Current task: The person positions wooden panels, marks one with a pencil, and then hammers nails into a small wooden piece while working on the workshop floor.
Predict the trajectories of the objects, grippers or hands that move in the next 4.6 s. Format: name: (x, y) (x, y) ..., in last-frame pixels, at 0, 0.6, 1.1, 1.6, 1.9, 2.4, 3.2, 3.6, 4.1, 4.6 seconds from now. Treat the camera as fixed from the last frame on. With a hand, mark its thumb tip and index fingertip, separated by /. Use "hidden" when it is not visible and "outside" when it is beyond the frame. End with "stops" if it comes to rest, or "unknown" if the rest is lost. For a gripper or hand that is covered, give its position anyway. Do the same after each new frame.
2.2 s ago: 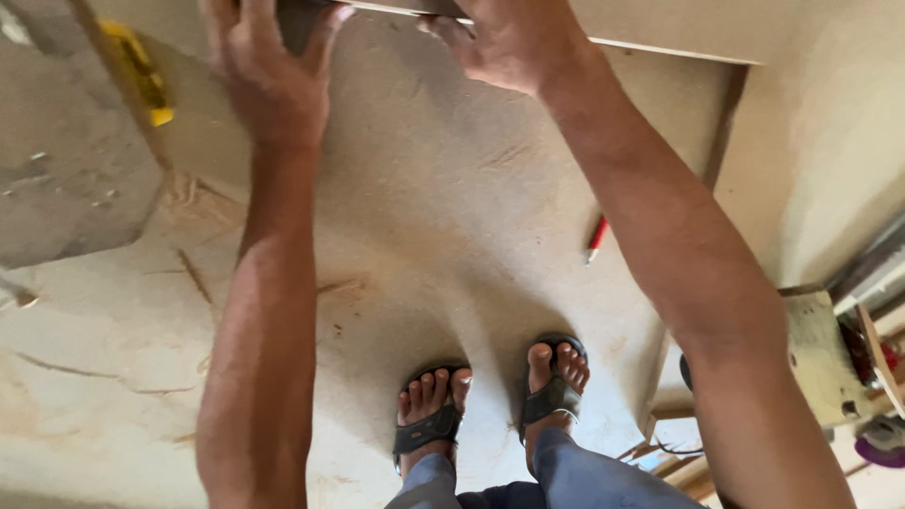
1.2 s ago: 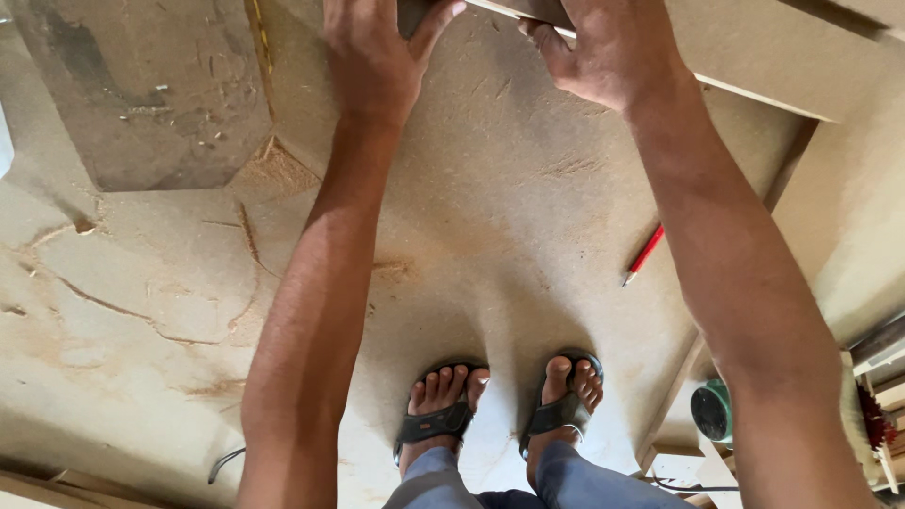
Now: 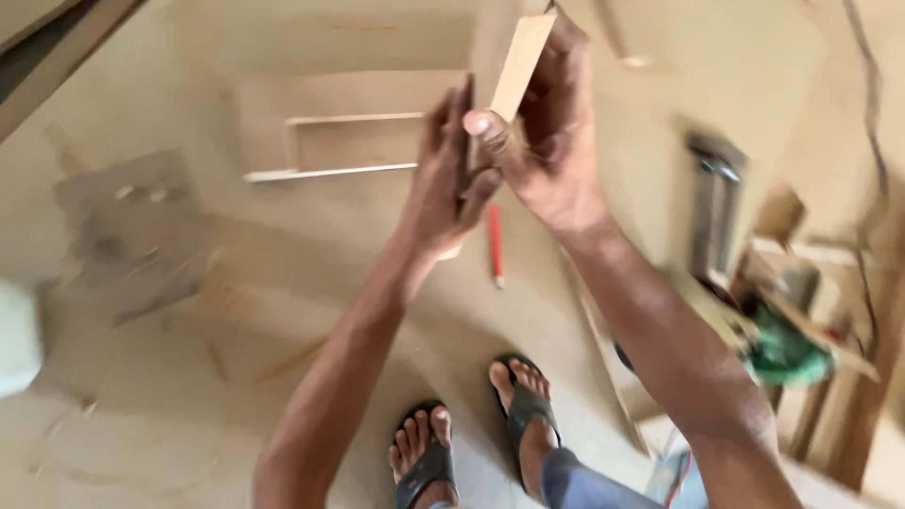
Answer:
short MDF strip: (498, 99) (698, 258) (650, 303) (635, 303) (645, 303) (623, 308) stops
green circular saw with metal base plate: (700, 325) (700, 325) (693, 329) (684, 332) (684, 331) (688, 333) (685, 331) (680, 330) stops
left hand: (502, 170)/(460, 91) (673, 293)/(686, 247) (659, 317)/(667, 285) (660, 319)/(663, 289) (671, 316)/(682, 289) (687, 303)/(689, 277) (684, 305)/(685, 276) (682, 306)/(682, 279) (687, 307)/(690, 280) (679, 300)/(680, 273)
right hand: (470, 128)/(530, 35) (804, 369)/(812, 346) (700, 383)/(715, 358) (684, 371)/(694, 348) (686, 370)/(696, 346) (684, 366)/(693, 353) (679, 367)/(691, 352) (673, 369)/(687, 352) (674, 368)/(684, 357) (667, 371)/(673, 359)

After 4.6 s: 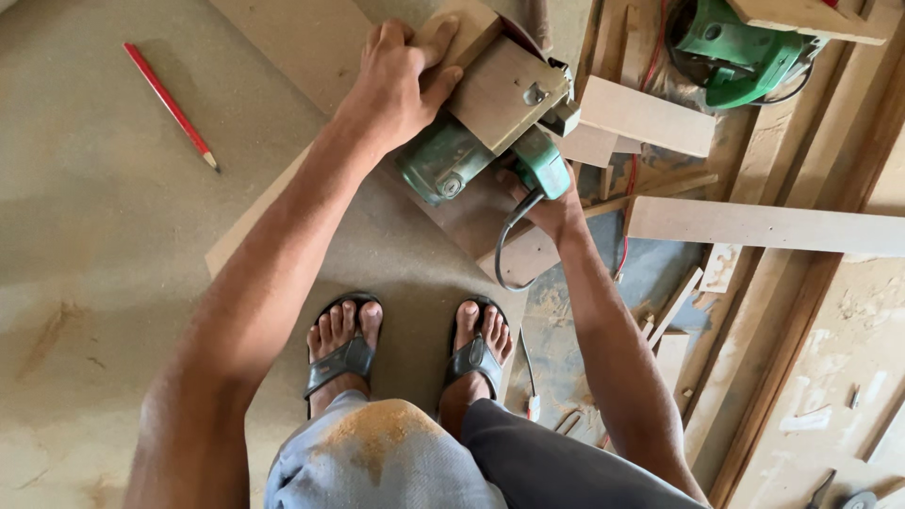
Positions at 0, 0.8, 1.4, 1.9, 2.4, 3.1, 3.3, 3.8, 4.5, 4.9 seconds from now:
short MDF strip: (361, 130) (360, 121) (388, 83) (390, 85) (393, 91) (399, 100) (399, 100) (403, 101) (407, 110) (414, 119)
left hand: (454, 81)/(445, 29) (435, 79)/(426, 26) (437, 63)/(430, 16) (435, 66)/(426, 26) (440, 71)/(424, 48) (450, 79)/(438, 55) (454, 81)/(442, 55) (461, 85)/(450, 56) (471, 91)/(460, 57) (477, 96)/(471, 47)

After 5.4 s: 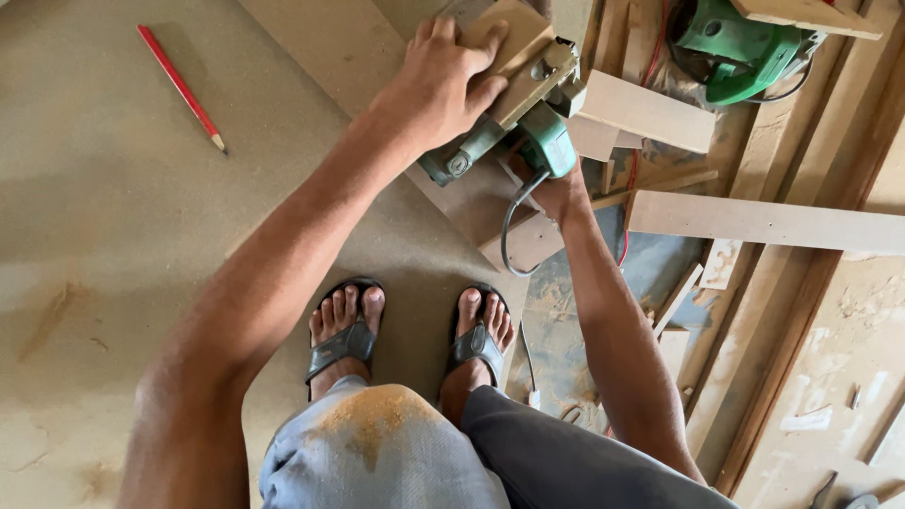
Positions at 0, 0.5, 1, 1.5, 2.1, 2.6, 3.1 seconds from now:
short MDF strip: (431, 110) (412, 106) outside outside outside outside outside
green circular saw with metal base plate: (509, 107) (505, 113) (466, 114) stops
left hand: (499, 87)/(496, 33) (475, 87)/(465, 44) outside outside outside outside outside
right hand: (512, 163)/(518, 138) (533, 179)/(548, 136) (108, 97)/outside outside (14, 9)/outside outside outside

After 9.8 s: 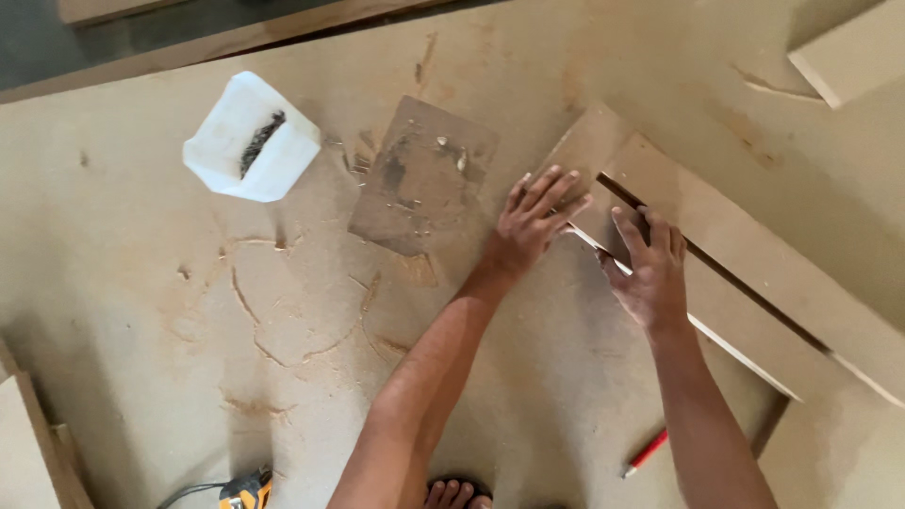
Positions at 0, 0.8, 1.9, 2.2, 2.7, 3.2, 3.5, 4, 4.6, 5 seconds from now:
short MDF strip: (703, 294) (695, 285) (690, 281) (689, 280) (682, 279) (689, 279) (687, 277) (691, 271) (699, 278) (701, 277)
left hand: (568, 229)/(589, 196) (592, 233)/(602, 203) (580, 236)/(593, 201) (579, 234)/(582, 183) (568, 220)/(577, 182) (560, 221)/(562, 191) (570, 224)/(566, 187) (557, 217)/(562, 203) (560, 231)/(578, 201) (550, 239)/(587, 203)
right hand: (604, 262)/(620, 213) (772, 386)/(828, 379) (766, 384)/(816, 374) (766, 389)/(814, 373) (766, 388)/(809, 376) (766, 388)/(809, 375) (758, 383)/(784, 369) (772, 393)/(786, 385) (770, 392)/(845, 394) (703, 426)/(740, 420)

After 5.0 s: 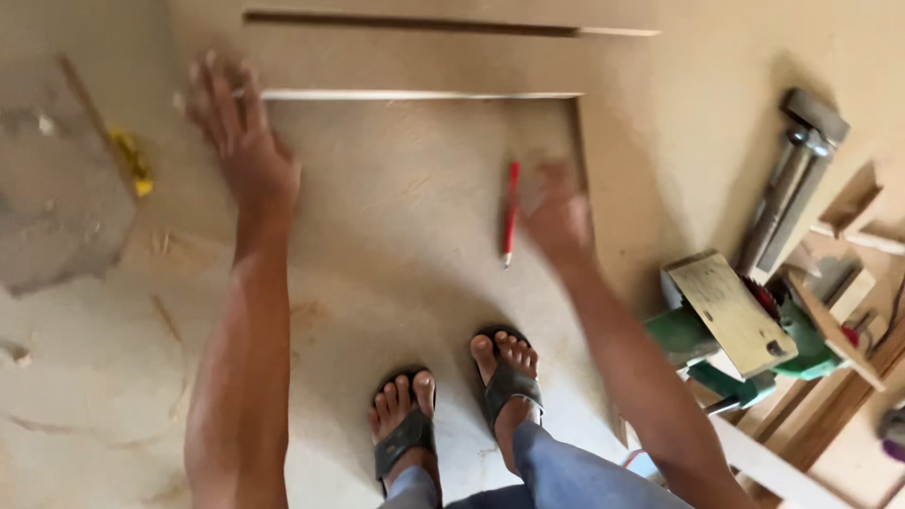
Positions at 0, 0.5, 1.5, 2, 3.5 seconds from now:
short MDF strip: (417, 59) (444, 75) (398, 116) (183, 415) (221, 378)
red pencil: (511, 212) (666, 109) (696, 167) stops
left hand: (268, 135)/(248, 72) (359, 202)/(361, 163) outside (203, 460)/(152, 457) (227, 340)/(157, 353)
right hand: (524, 186)/(544, 157) (649, 154)/(662, 125) (433, 156)/(398, 118) (189, 397)/(171, 356) (19, 224)/(31, 219)

